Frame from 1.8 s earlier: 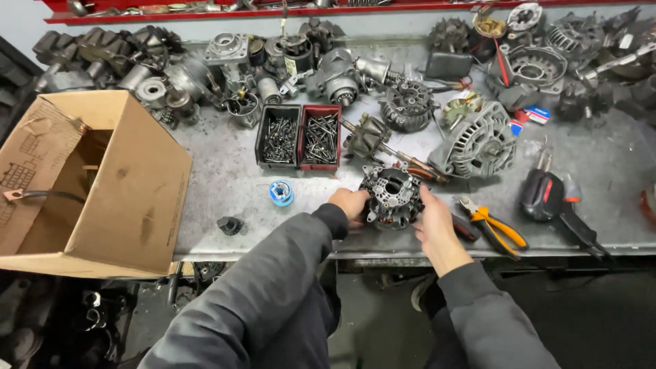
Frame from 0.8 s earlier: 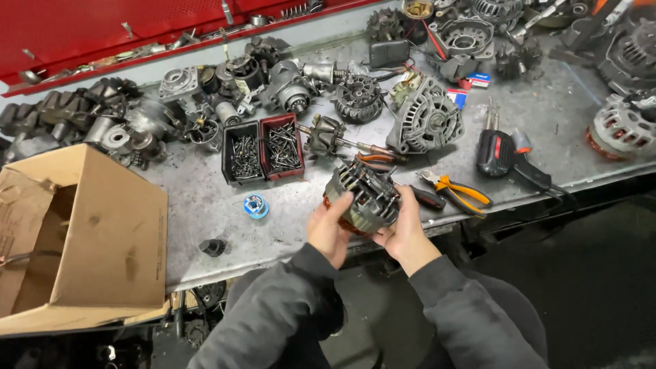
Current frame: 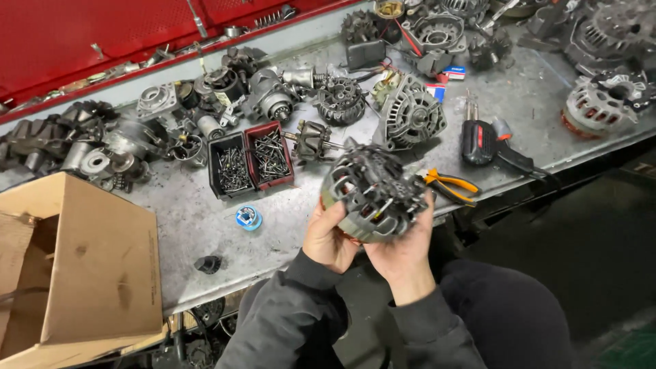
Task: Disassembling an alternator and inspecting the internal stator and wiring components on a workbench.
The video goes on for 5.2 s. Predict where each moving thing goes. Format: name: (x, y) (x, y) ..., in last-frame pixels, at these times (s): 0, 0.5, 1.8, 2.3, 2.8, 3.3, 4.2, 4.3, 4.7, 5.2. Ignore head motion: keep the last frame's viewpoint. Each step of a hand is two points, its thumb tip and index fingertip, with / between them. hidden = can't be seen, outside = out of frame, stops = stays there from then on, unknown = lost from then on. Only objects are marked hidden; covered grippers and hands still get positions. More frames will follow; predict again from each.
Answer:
alternator rear housing with black rectifier: (377, 191) (395, 193) (379, 195) (343, 155) (335, 188) (339, 199) (356, 203) stops
copper-wound stator ring: (354, 213) (385, 221) (376, 233) (375, 226) (413, 244) (427, 263) (409, 218) (415, 218) (397, 216) (392, 217)
left hand: (342, 204)/(349, 169) (343, 195)/(370, 184) (350, 222)/(347, 163) (325, 181)/(305, 152) (342, 207)/(313, 181) (348, 222)/(317, 187) (380, 236)/(381, 207) (379, 253)/(395, 221) (386, 242)/(394, 212) (389, 237)/(391, 204)
right hand: (428, 187)/(386, 172) (447, 220)/(424, 191) (431, 206)/(395, 191) (414, 209)/(402, 215) (453, 288)/(439, 264) (480, 315)/(455, 296) (462, 211)/(435, 223) (467, 209)/(436, 219) (432, 200)/(407, 201) (419, 207)/(391, 197)

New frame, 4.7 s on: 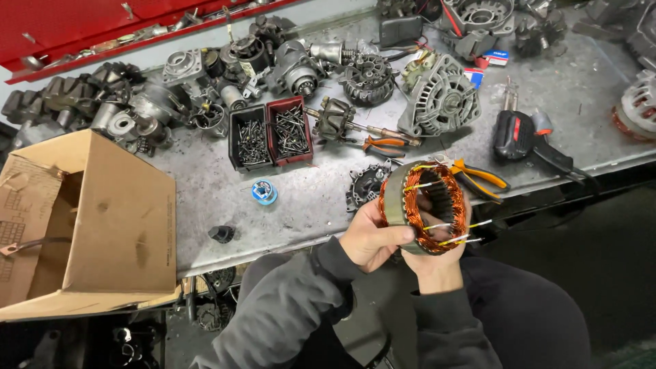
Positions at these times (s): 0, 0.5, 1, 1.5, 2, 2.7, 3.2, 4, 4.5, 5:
copper-wound stator ring: (424, 207) (417, 207) (414, 213) (401, 211) (419, 224) (360, 195) (319, 196) (342, 161) (322, 175) (324, 181)
hammer with steel shaft and black grip: hidden hidden hidden hidden hidden hidden hidden hidden (475, 261) (385, 213)
left hand: (411, 234)/(421, 202) (414, 228)/(419, 193) (415, 235)/(418, 208) (411, 222)/(411, 184) (386, 217)/(426, 207) (316, 165)/(342, 163) (288, 169)/(308, 172) (296, 146)/(314, 145) (272, 165)/(293, 170) (281, 170)/(302, 172)
right hand: (463, 191)/(436, 191) (447, 198)/(418, 185) (444, 202)/(420, 187) (440, 205)/(412, 190) (458, 205)/(430, 200) (506, 230)/(508, 234) (479, 207)/(486, 204) (488, 232)/(499, 233) (510, 298)/(510, 264) (399, 255)/(400, 219)

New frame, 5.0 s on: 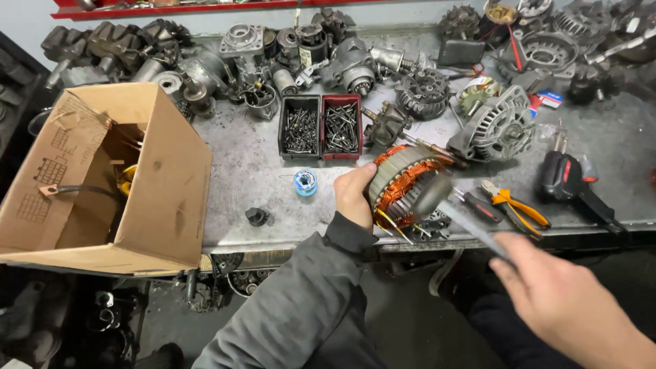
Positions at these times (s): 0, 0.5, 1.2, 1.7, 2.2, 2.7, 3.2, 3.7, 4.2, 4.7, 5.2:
copper-wound stator ring: (408, 187) (412, 190) (414, 187) (417, 185) (412, 185) (430, 199) (417, 192) (401, 182) (394, 184) (428, 181) (428, 176)
hammer with steel shaft and black grip: (474, 230) (467, 233) (470, 241) (477, 231) (530, 243) (490, 262) (505, 250) (564, 207) (537, 189) (577, 165) (577, 165)
left hand: (367, 166)/(384, 173) (374, 166)/(388, 176) (371, 164)/(387, 172) (378, 166)/(392, 177) (362, 162)/(380, 159) (374, 174)/(399, 175) (367, 169)/(390, 171) (363, 156)/(377, 156) (356, 161)/(378, 157) (372, 161)/(397, 175) (386, 167)/(410, 156)
right hand: (485, 274)/(490, 239) (476, 276)/(481, 250) (472, 273)/(477, 250) (499, 265)/(504, 231) (529, 291)/(538, 257) (499, 303)/(509, 270) (499, 289)/(505, 260) (540, 214)/(539, 218) (506, 189)/(527, 183) (490, 175)/(452, 188) (475, 168)/(431, 167)

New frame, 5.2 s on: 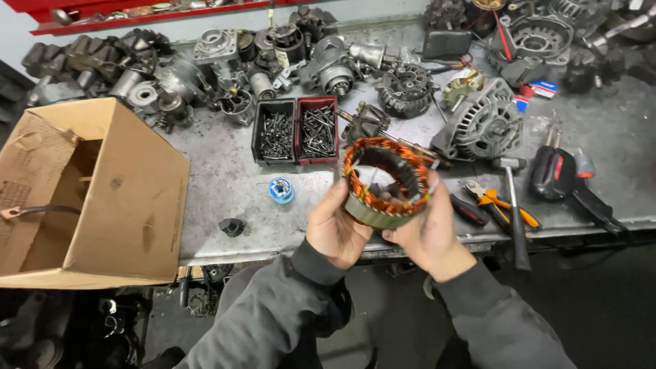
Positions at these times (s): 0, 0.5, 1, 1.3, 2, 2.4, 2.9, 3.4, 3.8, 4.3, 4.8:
alternator rear housing with black rectifier: (399, 210) (399, 210) (399, 210) (399, 210) (399, 210) (394, 195) (396, 190) (426, 186) (508, 183) (515, 179) (515, 179)
copper-wound stator ring: (385, 182) (335, 198) (345, 198) (346, 195) (321, 189) (313, 189) (324, 194) (329, 199) (348, 205) (386, 180) (374, 194)
yellow-handled pliers: (501, 206) (492, 189) (496, 173) (511, 144) (405, 199) (392, 210) (394, 204) (420, 208) (509, 179) (476, 191) outside
left hand: (337, 177)/(365, 163) (335, 180)/(327, 170) (352, 187)/(341, 174) (350, 185)/(343, 173) (293, 155)/(308, 154) (288, 161)/(300, 160) (302, 166)/(308, 166) (309, 171)/(315, 171) (299, 173)/(339, 169) (334, 169)/(367, 157) (342, 175)/(348, 183)
right hand: (436, 172)/(391, 172) (494, 199)/(500, 183) (484, 174)/(506, 156) (513, 139)/(528, 122) (403, 214)/(405, 187) (395, 229)/(394, 202) (393, 218)/(402, 196) (415, 222)/(429, 197) (490, 201)/(520, 171) (475, 196)/(487, 181) outside/(343, 356)

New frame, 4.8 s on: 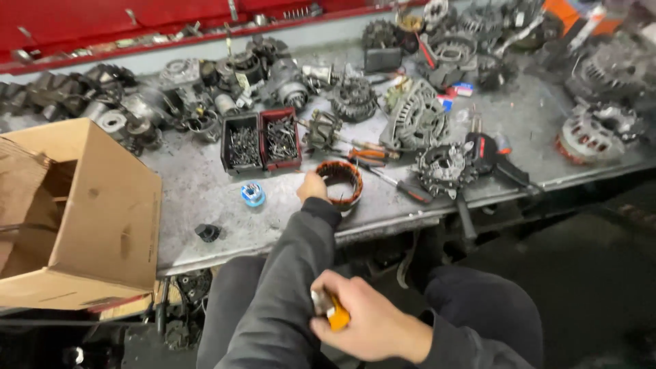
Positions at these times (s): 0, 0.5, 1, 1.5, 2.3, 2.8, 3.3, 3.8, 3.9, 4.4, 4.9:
copper-wound stator ring: (337, 186) (338, 188) (338, 188) (338, 188) (338, 188) (338, 172) (347, 162) stops
yellow-handled pliers: (334, 312) outside (454, 142) (487, 138) (441, 132) (370, 160) (378, 175) (398, 164) (406, 154) (395, 168) (393, 172)
left hand: (308, 174)/(315, 182) (229, 109)/(248, 109) (484, 337)/(457, 306) outside (327, 224)/(318, 205) (337, 207)/(307, 145) (318, 171)/(310, 152) (354, 218)/(367, 179) (353, 219)/(366, 178) (366, 165)/(372, 179) (371, 167)/(373, 176)
right hand: (312, 326)/(317, 301) outside (471, 102)/(473, 108) (507, 100)/(512, 111) (414, 127)/(425, 118) (357, 168)/(360, 149) (370, 184)/(373, 168) (379, 166)/(388, 155) (384, 157)/(395, 148) (378, 169)/(382, 147) (375, 179)/(374, 148)

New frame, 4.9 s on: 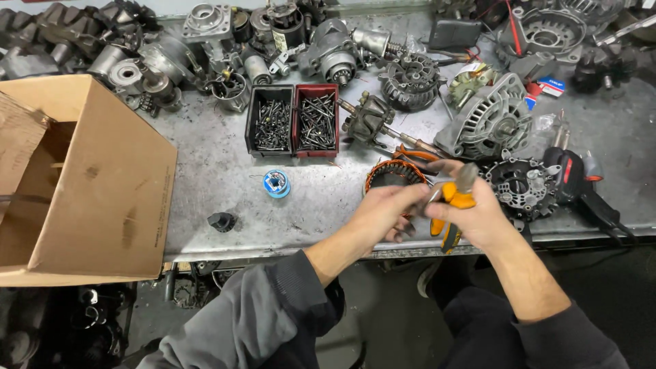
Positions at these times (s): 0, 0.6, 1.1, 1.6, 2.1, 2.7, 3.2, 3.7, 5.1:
yellow-handled pliers: (454, 203) (496, 192) (442, 191) (440, 182) (439, 190) (465, 182) (458, 189) (457, 185) (445, 185)
left hand: (430, 196)/(428, 205) (410, 182)/(407, 174) (404, 176)/(407, 166) (411, 178)/(413, 167) (414, 182)/(416, 169) (415, 192)/(413, 174) (421, 202)/(414, 188) (402, 200)/(407, 182) (403, 209)/(408, 197)
right hand: (429, 209)/(433, 168) (479, 164)/(460, 161) (436, 206)/(440, 179) (444, 194)/(444, 163) (430, 198)/(443, 175) (436, 188)/(451, 183) (423, 202)/(433, 187) (437, 194)/(448, 176) (428, 192)/(442, 174)

